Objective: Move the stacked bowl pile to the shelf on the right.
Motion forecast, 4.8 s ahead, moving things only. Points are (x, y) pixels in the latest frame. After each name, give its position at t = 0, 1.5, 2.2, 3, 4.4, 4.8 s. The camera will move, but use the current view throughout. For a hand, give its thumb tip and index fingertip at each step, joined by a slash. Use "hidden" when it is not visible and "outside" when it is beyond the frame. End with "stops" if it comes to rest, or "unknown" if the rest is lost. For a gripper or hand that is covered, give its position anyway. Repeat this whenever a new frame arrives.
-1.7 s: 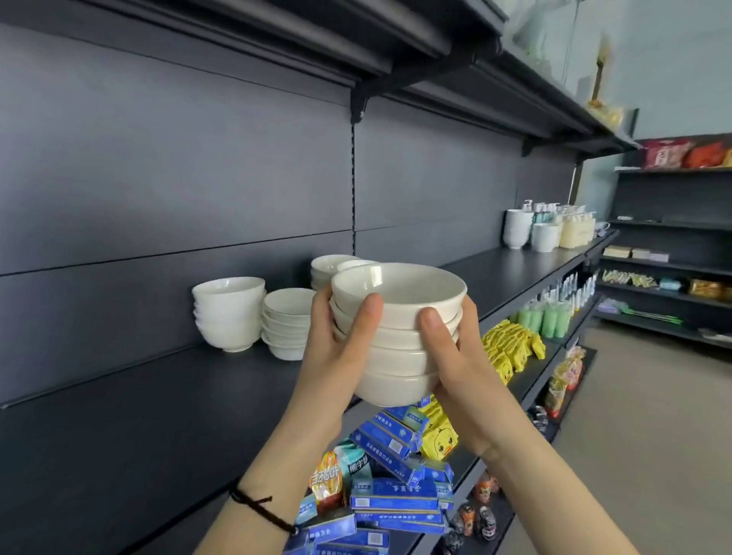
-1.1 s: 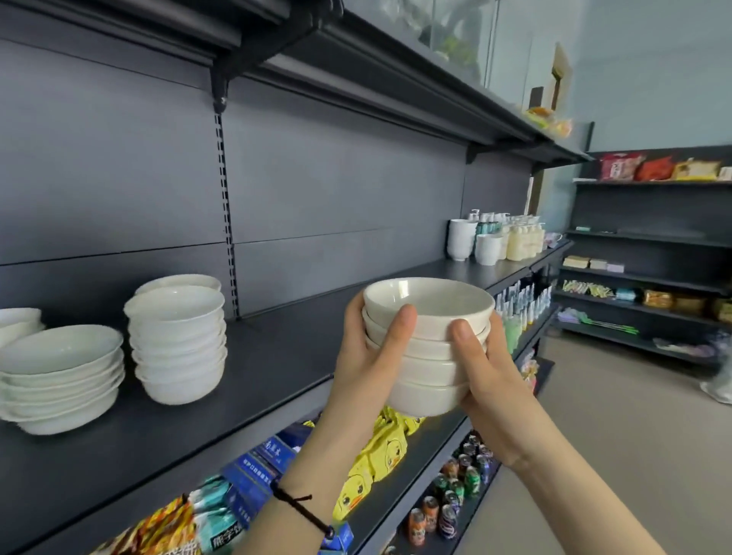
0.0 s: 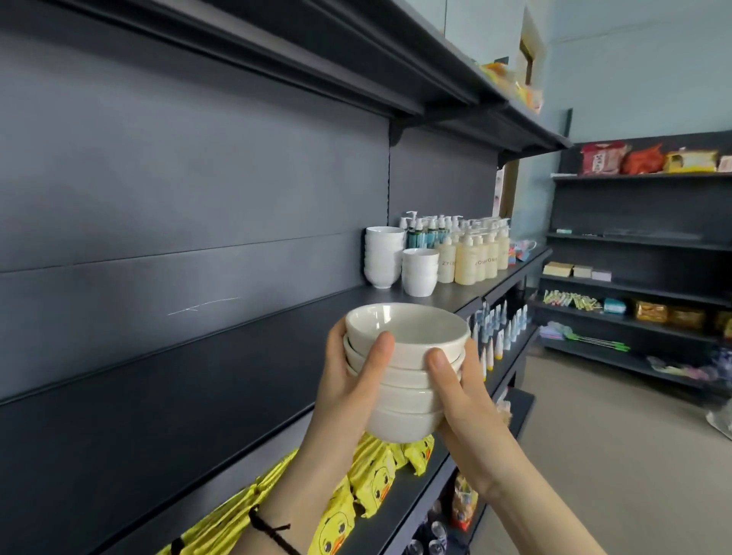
stack of cream bowls: (405, 368) (440, 260) (397, 258) (391, 257) hidden hidden
left hand: (390, 339)/(372, 312) (419, 263)/(391, 261) (374, 259)/(351, 261) (377, 254)/(344, 260) outside unknown
right hand: (425, 362)/(426, 317) (427, 267)/(405, 260) (385, 258)/(368, 252) (377, 268)/(374, 272) outside unknown

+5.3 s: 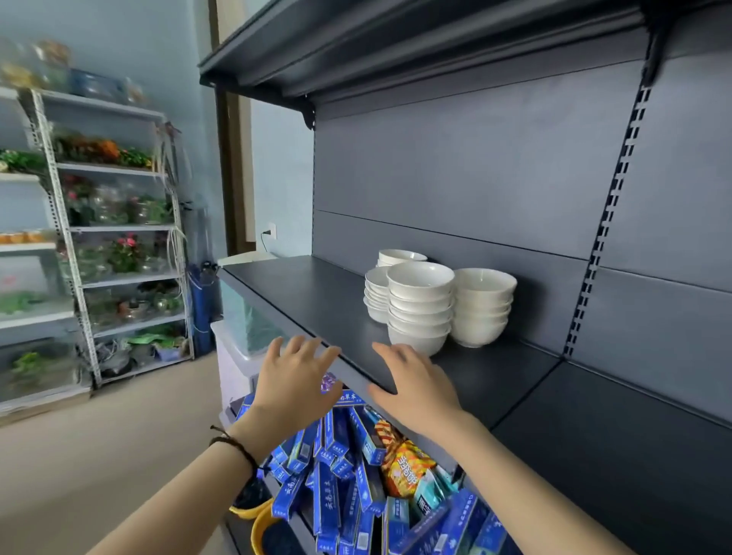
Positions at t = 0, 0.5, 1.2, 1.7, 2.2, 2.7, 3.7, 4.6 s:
stack of shallow dark-rimmed bowls: (377, 294) (377, 294) (383, 289) (382, 290) (368, 288) (338, 272) (470, 418) hidden
left hand: (337, 387)/(327, 368) (288, 326)/(294, 315) (357, 263)/(365, 266) (367, 259)/(384, 265) (352, 255)/(378, 258) (324, 242)/(342, 238) (433, 303)/(508, 335) unknown
right hand: (371, 380)/(376, 339) (335, 332)/(362, 306) (372, 273)/(416, 277) (371, 274)/(411, 273) (362, 267)/(403, 271) (332, 254)/(370, 255) (419, 361)/(555, 389) unknown

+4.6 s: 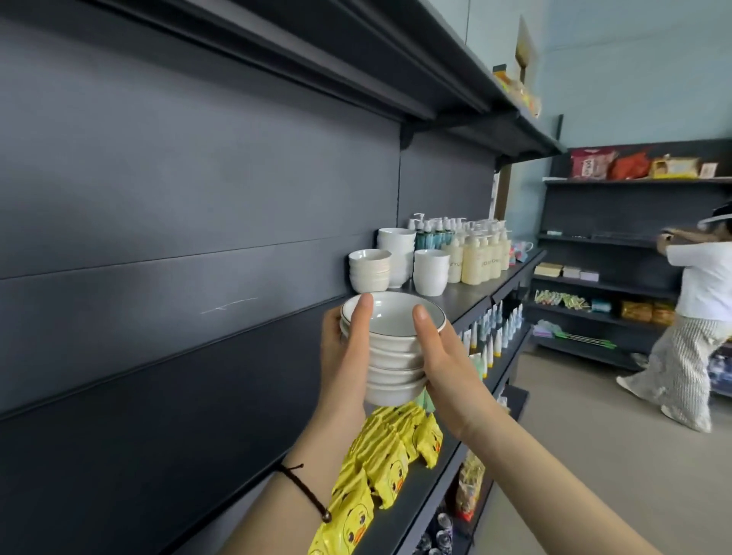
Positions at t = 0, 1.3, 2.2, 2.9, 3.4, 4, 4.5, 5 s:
stack of shallow dark-rimmed bowls: (392, 347) (408, 295) (406, 284) hidden hidden hidden hidden hidden
left hand: (368, 294)/(369, 302) (413, 267)/(401, 273) (389, 271)/(387, 278) (187, 496)/(109, 528) unknown
right hand: (411, 309)/(399, 304) (433, 267)/(414, 268) (428, 268)/(428, 267) (257, 411)/(217, 374) outside unknown

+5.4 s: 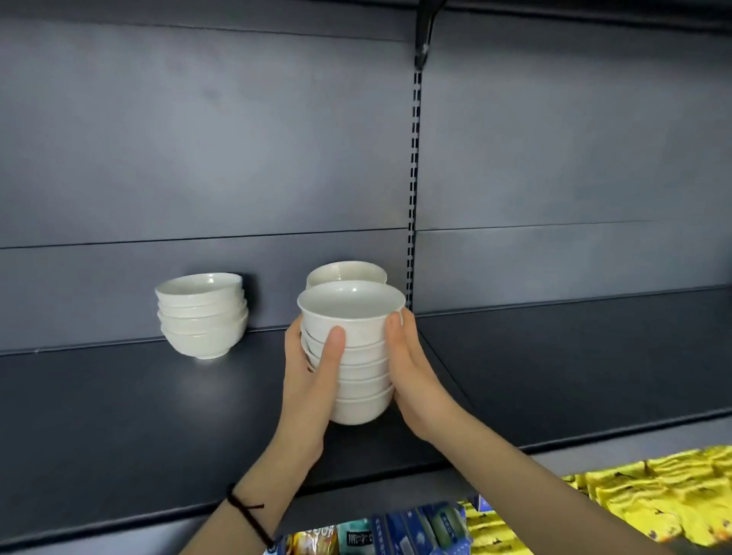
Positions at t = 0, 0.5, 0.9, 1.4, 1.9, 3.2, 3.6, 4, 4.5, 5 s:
tall stack of flared white bowls: (352, 350) (564, 327) outside outside outside outside outside outside stops
left hand: (344, 324)/(323, 303) (590, 302)/(541, 276) outside outside outside outside outside outside outside outside/(728, 404)
right hand: (384, 317)/(370, 294) (648, 290)/(596, 275) outside outside outside outside outside outside outside outside

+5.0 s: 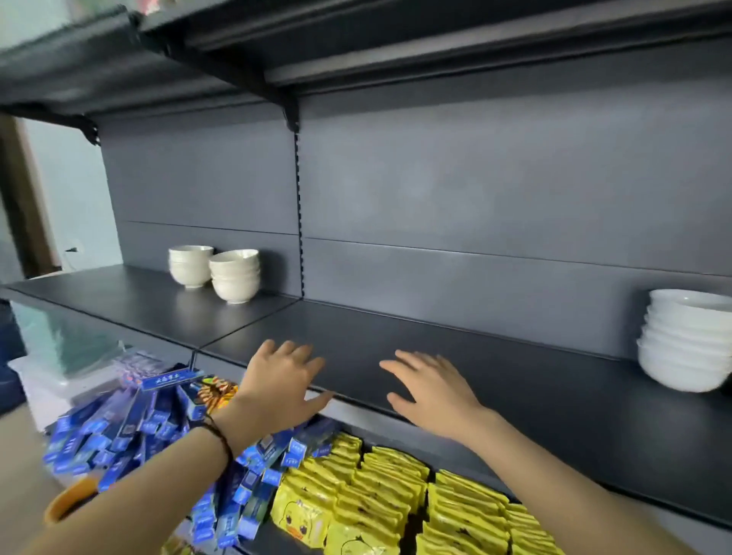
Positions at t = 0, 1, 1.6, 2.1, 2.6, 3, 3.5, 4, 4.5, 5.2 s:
stack of cream footed bowls: (234, 276) (234, 276) (230, 273) (229, 273) (222, 269) (240, 271) (303, 300) (422, 326) (536, 321) (722, 368)
left hand: (325, 395)/(305, 376) (184, 318)/(180, 309) (202, 259)/(213, 252) (209, 262)/(229, 252) (202, 256)/(229, 249) (227, 251)/(252, 247) (283, 276)/(316, 263) (413, 299)/(433, 285) (535, 297)/(544, 287) (721, 344)/(687, 319)
right hand: (387, 390)/(380, 355) (240, 301)/(246, 279) (226, 260)/(263, 252) (225, 256)/(247, 255) (219, 254)/(244, 253) (237, 250)/(267, 251) (293, 298)/(349, 277) (418, 324)/(476, 305) (533, 321)/(592, 301) (718, 376)/outside

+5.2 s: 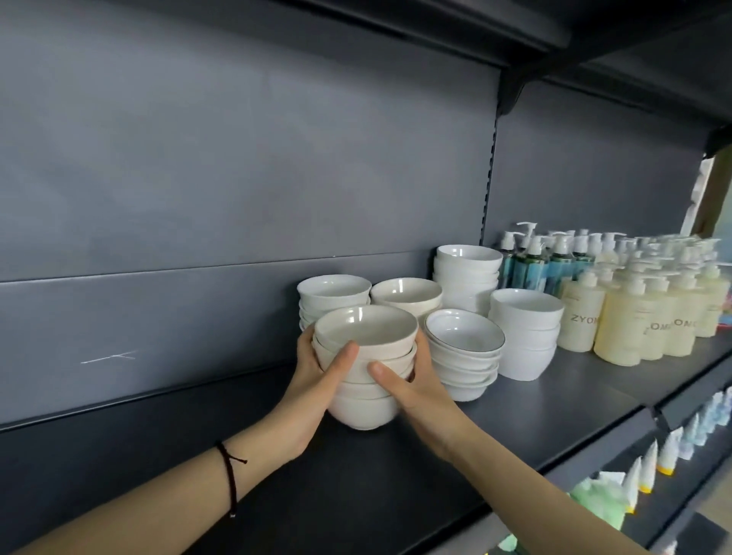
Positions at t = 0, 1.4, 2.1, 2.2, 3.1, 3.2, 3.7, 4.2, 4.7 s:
stack of cream footed bowls: (365, 365) (434, 375) (369, 434) (369, 434) hidden hidden hidden hidden hidden
left hand: (359, 341)/(331, 312) (340, 373)/(330, 359) unknown
right hand: (364, 371)/(386, 318) (419, 364)/(426, 327) outside unknown

